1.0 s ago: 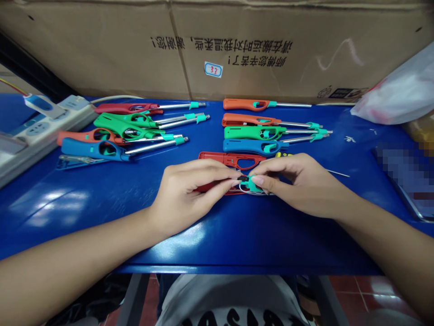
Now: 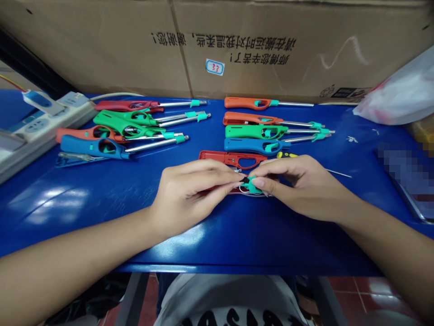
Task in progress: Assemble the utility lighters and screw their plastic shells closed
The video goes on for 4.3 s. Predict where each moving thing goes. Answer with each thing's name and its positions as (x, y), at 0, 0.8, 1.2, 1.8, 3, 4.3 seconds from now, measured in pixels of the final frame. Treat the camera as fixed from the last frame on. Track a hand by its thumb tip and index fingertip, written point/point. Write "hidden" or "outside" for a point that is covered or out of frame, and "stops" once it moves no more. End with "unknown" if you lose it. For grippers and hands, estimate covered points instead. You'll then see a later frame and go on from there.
red lighter body with metal nozzle: (233, 191) (233, 191) (233, 191) (230, 190) (221, 191) (229, 186)
teal lighter trigger: (253, 187) (256, 182) (253, 181) (243, 183) (237, 180) (242, 178)
left hand: (234, 184)/(249, 183) (237, 184)/(253, 182) (238, 183)/(249, 181) (233, 184)/(240, 181) (226, 201)/(229, 181) (232, 194)/(241, 181)
right hand: (250, 180)/(246, 188) (253, 175)/(251, 183) (252, 174)/(245, 174) (252, 186)/(242, 181) (248, 183)/(243, 187) (258, 181)/(251, 190)

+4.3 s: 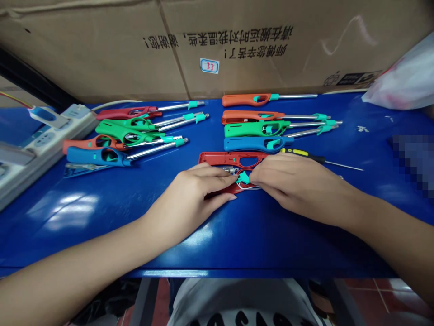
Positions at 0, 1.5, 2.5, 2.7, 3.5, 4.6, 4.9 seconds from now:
teal lighter trigger: (243, 178) (244, 182) (246, 189) (246, 190) (242, 190) (239, 186) (239, 186)
left hand: (234, 196)/(243, 182) (236, 197)/(243, 185) (243, 197)/(243, 189) (241, 194)/(245, 189) (239, 192)/(242, 186) stops
right hand: (261, 181)/(254, 190) (255, 186)/(253, 193) (251, 192)/(248, 184) (250, 191)/(247, 187) (251, 189)/(243, 182) (274, 183)/(272, 191) (274, 183)/(275, 191)

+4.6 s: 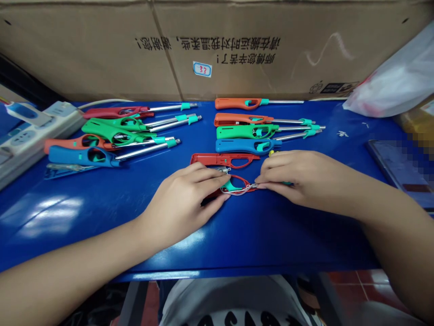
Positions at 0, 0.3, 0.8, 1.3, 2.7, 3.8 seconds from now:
teal lighter trigger: (229, 187) (230, 187) (232, 186) (233, 188) (235, 187) (239, 184)
left hand: (227, 195)/(233, 180) (228, 195)/(234, 179) (228, 197)/(226, 196) (231, 204)/(233, 198) (210, 176)/(210, 175) (226, 177)/(230, 178)
right hand: (262, 184)/(261, 191) (263, 184)/(264, 192) (248, 194)/(246, 200) (251, 201)/(253, 208) (250, 200)/(244, 198) (252, 195)/(251, 200)

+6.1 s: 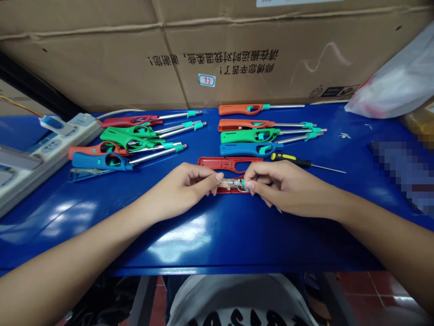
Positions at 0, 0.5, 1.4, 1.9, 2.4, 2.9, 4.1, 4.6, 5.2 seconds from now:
left hand: (226, 177)/(215, 196) (226, 179)/(215, 197) (227, 179)/(217, 198) (227, 180)/(220, 196) (230, 183)/(234, 175) (230, 182)/(234, 174) (221, 189)/(229, 185) (224, 193)/(230, 186) (226, 190)/(231, 189)
right hand: (246, 185)/(249, 193) (246, 184)/(249, 192) (245, 184)/(248, 192) (244, 186)/(247, 193) (245, 180)/(244, 185) (245, 180)/(245, 186) (257, 177)/(251, 177) (258, 175)/(250, 173) (252, 203)/(235, 191)

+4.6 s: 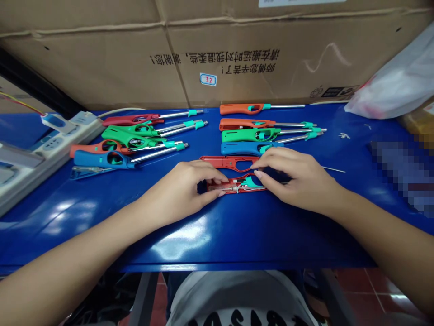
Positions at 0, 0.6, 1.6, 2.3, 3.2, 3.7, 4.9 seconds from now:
red lighter shell cover: (231, 162) (231, 162) (231, 162) (231, 162) (237, 163) (235, 177) (235, 184)
left hand: (226, 192)/(232, 185) (228, 188)/(233, 188) (232, 192)/(248, 183) (231, 194)/(241, 189) (212, 164)/(212, 163) (220, 193)/(224, 175) (221, 195)/(224, 182)
right hand: (259, 173)/(251, 172) (253, 201)/(236, 189) (268, 182)/(268, 186) (265, 182)/(267, 183) (257, 168)/(259, 168) (259, 173)/(249, 162) (253, 189)/(250, 180)

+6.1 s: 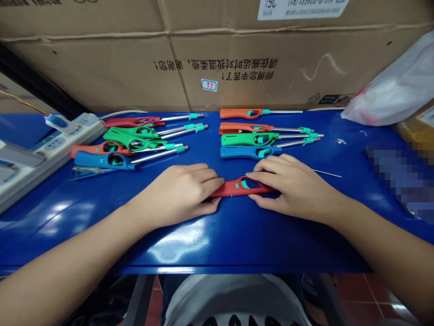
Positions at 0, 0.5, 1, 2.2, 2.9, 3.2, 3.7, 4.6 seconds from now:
red lighter body with metal nozzle: (233, 193) (233, 189) (233, 185) (236, 187) (234, 178) (234, 178) (217, 165) (231, 180)
red lighter shell cover: (233, 187) (233, 183) (233, 181) (236, 184) (234, 174) (234, 174) (217, 161) (230, 177)
teal lighter trigger: (245, 184) hidden hidden hidden hidden (244, 172) (224, 159) (239, 175)
left hand: (219, 196)/(222, 187) (228, 194)/(227, 185) (223, 190)/(224, 183) (237, 197)/(243, 183) (231, 181)/(231, 172) (230, 166)/(223, 184) unknown
right hand: (253, 194)/(247, 182) (251, 189)/(247, 183) (256, 186)/(252, 179) (254, 189)/(242, 179) (259, 182)/(255, 182) (260, 185)/(251, 166) (281, 167)/(278, 168) (268, 180)/(265, 180)

